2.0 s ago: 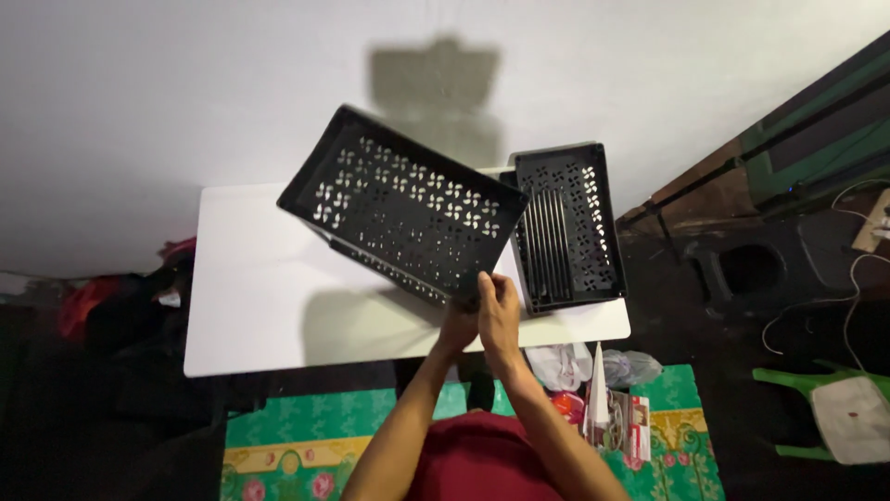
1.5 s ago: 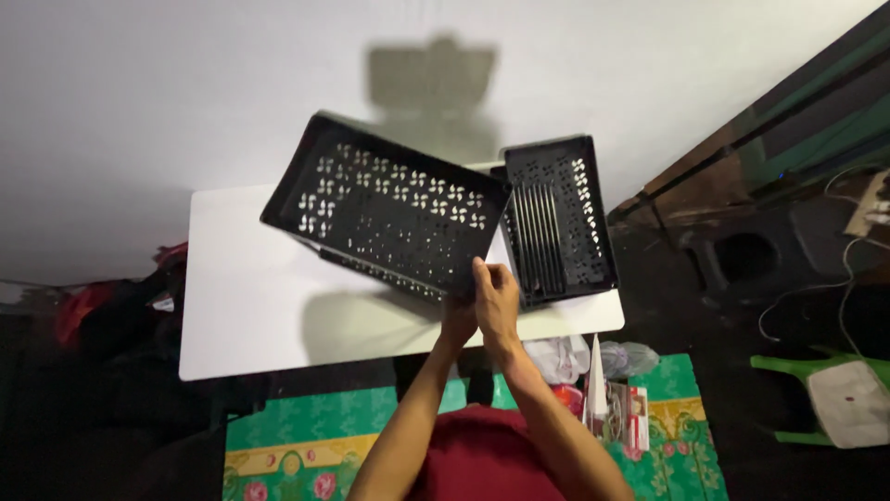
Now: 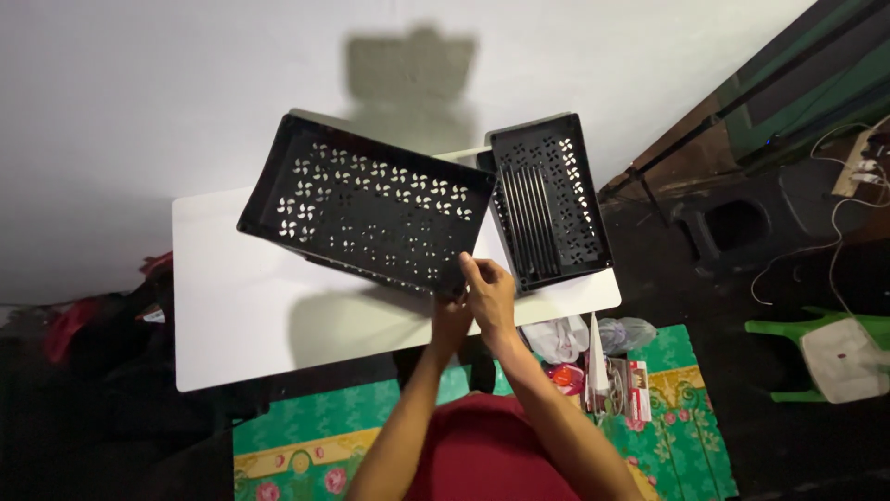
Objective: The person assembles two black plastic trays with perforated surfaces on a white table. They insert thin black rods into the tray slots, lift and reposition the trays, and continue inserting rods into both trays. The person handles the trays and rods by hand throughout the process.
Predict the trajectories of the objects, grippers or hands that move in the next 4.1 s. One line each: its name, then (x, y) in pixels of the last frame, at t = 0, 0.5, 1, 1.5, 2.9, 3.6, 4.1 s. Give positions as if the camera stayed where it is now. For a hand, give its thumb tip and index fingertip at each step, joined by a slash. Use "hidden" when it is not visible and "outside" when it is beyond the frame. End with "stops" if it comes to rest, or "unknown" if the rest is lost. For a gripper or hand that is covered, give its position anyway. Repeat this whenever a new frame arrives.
left hand: (477, 291)/(475, 278) (481, 302)/(473, 285) (471, 297)/(470, 286) (450, 296)/(461, 278) (466, 295)/(471, 293) (450, 291)/(464, 279) (472, 308)/(460, 278)
right hand: (466, 257)/(461, 266) (468, 258)/(459, 271) (439, 290)/(473, 259) (439, 308)/(482, 252) (453, 303)/(487, 249) (437, 290)/(487, 248) (440, 290)/(487, 244)

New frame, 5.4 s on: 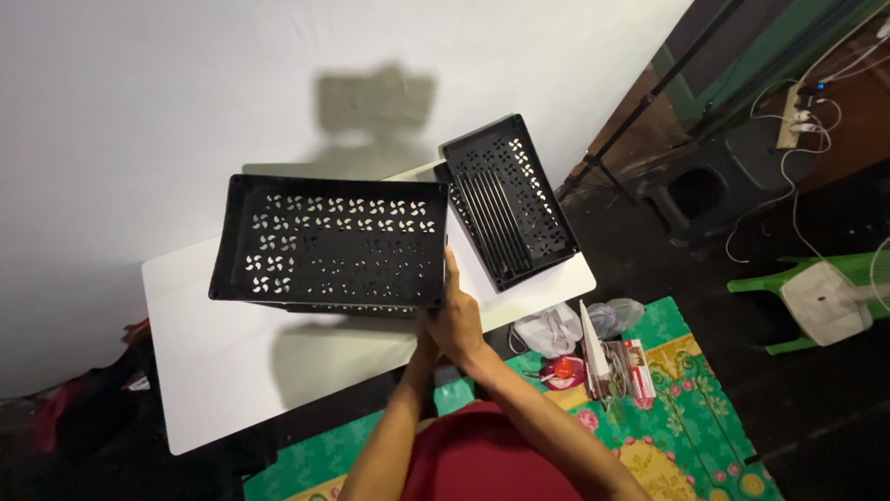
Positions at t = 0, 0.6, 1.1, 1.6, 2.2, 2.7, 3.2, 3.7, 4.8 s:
left hand: (432, 293)/(449, 280) (459, 299)/(446, 278) (435, 301)/(451, 281) (458, 302)/(445, 281) (470, 316)/(450, 291) (469, 302)/(457, 281) (462, 283)/(453, 262) (444, 284)/(448, 262) (463, 284)/(448, 265)
right hand: (424, 304)/(457, 247) (421, 304)/(448, 244) (423, 305)/(451, 242) (426, 303)/(452, 241) (427, 302)/(455, 239) (425, 299)/(447, 239) (428, 291)/(441, 243) (427, 292)/(436, 245) (433, 290)/(431, 243)

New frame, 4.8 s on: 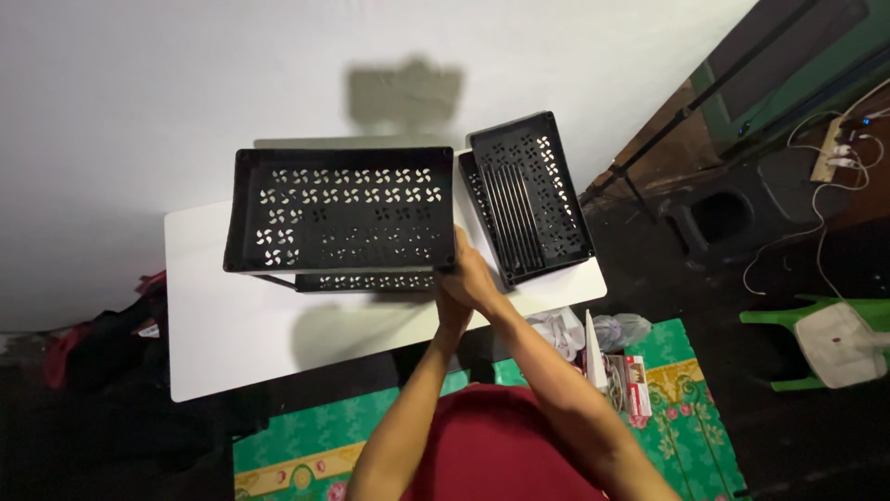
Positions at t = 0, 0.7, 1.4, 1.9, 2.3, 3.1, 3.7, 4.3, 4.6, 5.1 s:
left hand: (472, 269)/(460, 249) (457, 285)/(446, 268) (430, 259)/(434, 262) (445, 263)/(443, 261) (446, 264)/(439, 260) (445, 261)/(444, 263) (448, 257)/(443, 254) stops
right hand: (442, 267)/(445, 221) (438, 282)/(432, 263) (443, 275)/(444, 270) (456, 277)/(453, 273) (456, 280)/(452, 274) (452, 278)/(454, 279) (457, 276)/(457, 267) stops

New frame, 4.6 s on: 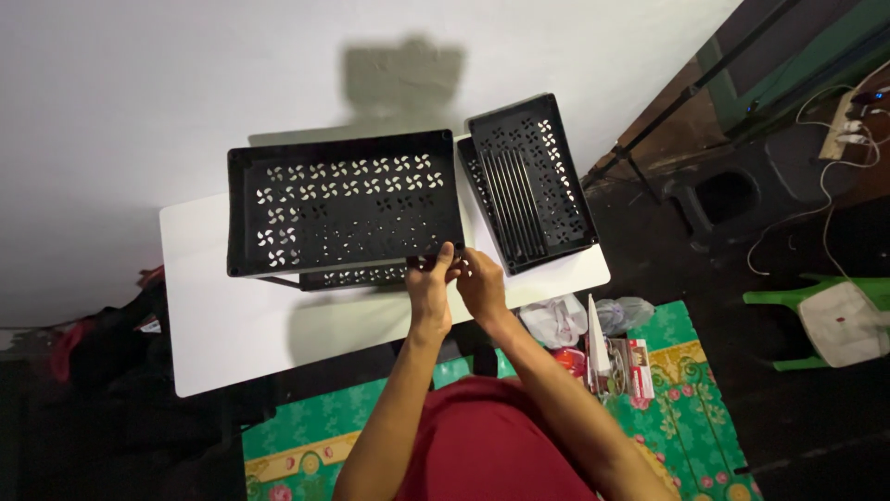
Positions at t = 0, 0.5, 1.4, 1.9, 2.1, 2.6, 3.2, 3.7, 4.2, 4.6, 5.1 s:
black two-tier perforated tray rack: (345, 209) (350, 210) (349, 209) (345, 209) (341, 211) (344, 209) (352, 208) (349, 208) (349, 209) (357, 215) (388, 219)
left hand: (449, 247)/(450, 249) (453, 247)/(451, 248) (447, 260)/(428, 251) (447, 253)/(433, 246) (446, 251)/(428, 240) (447, 248)/(434, 239) (457, 242)/(448, 240) (443, 257)/(427, 249) (391, 259)/(390, 248) (405, 262)/(400, 252) (267, 294)/(264, 285)
right hand: (460, 265)/(460, 262) (460, 263)/(461, 262) (452, 276)/(447, 267) (451, 267)/(454, 261) (456, 266)/(453, 261) (453, 263)/(452, 257) (463, 259)/(464, 263) (451, 282)/(445, 279) (447, 276)/(445, 269) (457, 273)/(456, 269) (517, 246)/(501, 237)

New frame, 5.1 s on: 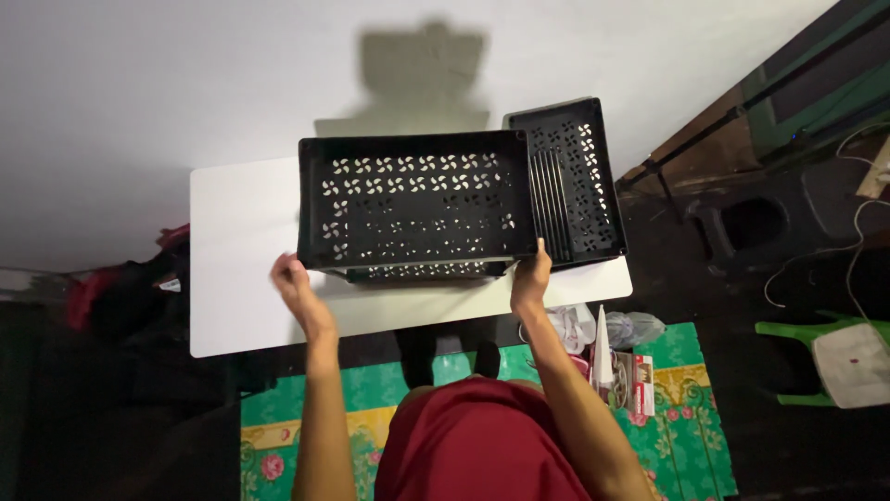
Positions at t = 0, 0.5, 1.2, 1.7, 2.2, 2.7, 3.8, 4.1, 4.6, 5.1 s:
black two-tier perforated tray rack: (417, 205) (420, 211) (418, 215) (414, 217) (425, 217) (426, 218) (456, 212) (445, 197) (456, 197) (416, 186)
left hand: (294, 266)/(290, 256) (326, 291)/(331, 267) (323, 283)/(319, 261) (319, 293)/(317, 271) (333, 299)/(339, 286) (337, 304)/(339, 275) (398, 285)/(396, 277) (408, 317)/(399, 293) (416, 315)/(411, 292) (451, 304)/(442, 297)
right hand: (543, 246)/(528, 235) (549, 240)/(531, 231) (526, 265)/(524, 271) (523, 263)/(522, 264) (536, 255)/(531, 255) (539, 253)/(536, 254) (399, 272)/(392, 277) (423, 281)/(426, 260) (389, 314)/(387, 306) (424, 301)/(427, 304)

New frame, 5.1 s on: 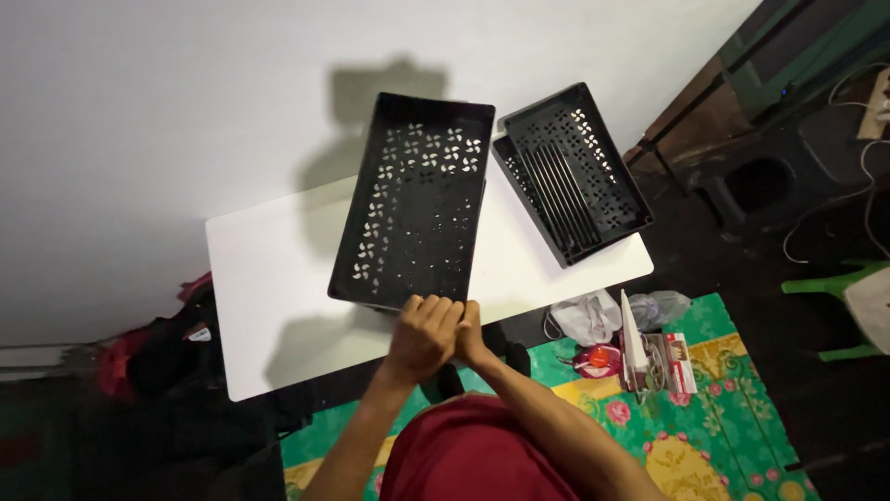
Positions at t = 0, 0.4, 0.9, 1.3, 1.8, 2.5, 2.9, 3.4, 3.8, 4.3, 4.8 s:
black two-tier perforated tray rack: (414, 205) (397, 227) (390, 228) (391, 225) (395, 224) (362, 232) (365, 237) (368, 239) (374, 224) (357, 230) (359, 240)
left hand: (463, 318)/(454, 313) (496, 299)/(482, 297) (481, 309)/(467, 306) (472, 314)/(459, 305) (468, 316)/(454, 310) (402, 309)/(375, 270) (498, 277)/(473, 270) (486, 270)/(473, 286) (479, 293)/(463, 301) (468, 297)/(446, 268) (478, 277)/(477, 276)
right hand: (438, 316)/(441, 319) (461, 304)/(455, 311) (440, 327)/(444, 315) (454, 332)/(456, 324) (443, 335)/(448, 329) (478, 246)/(484, 219) (470, 293)/(465, 288) (464, 303)/(464, 294) (463, 322)/(458, 307) (462, 283)/(457, 266) (448, 289)/(454, 282)

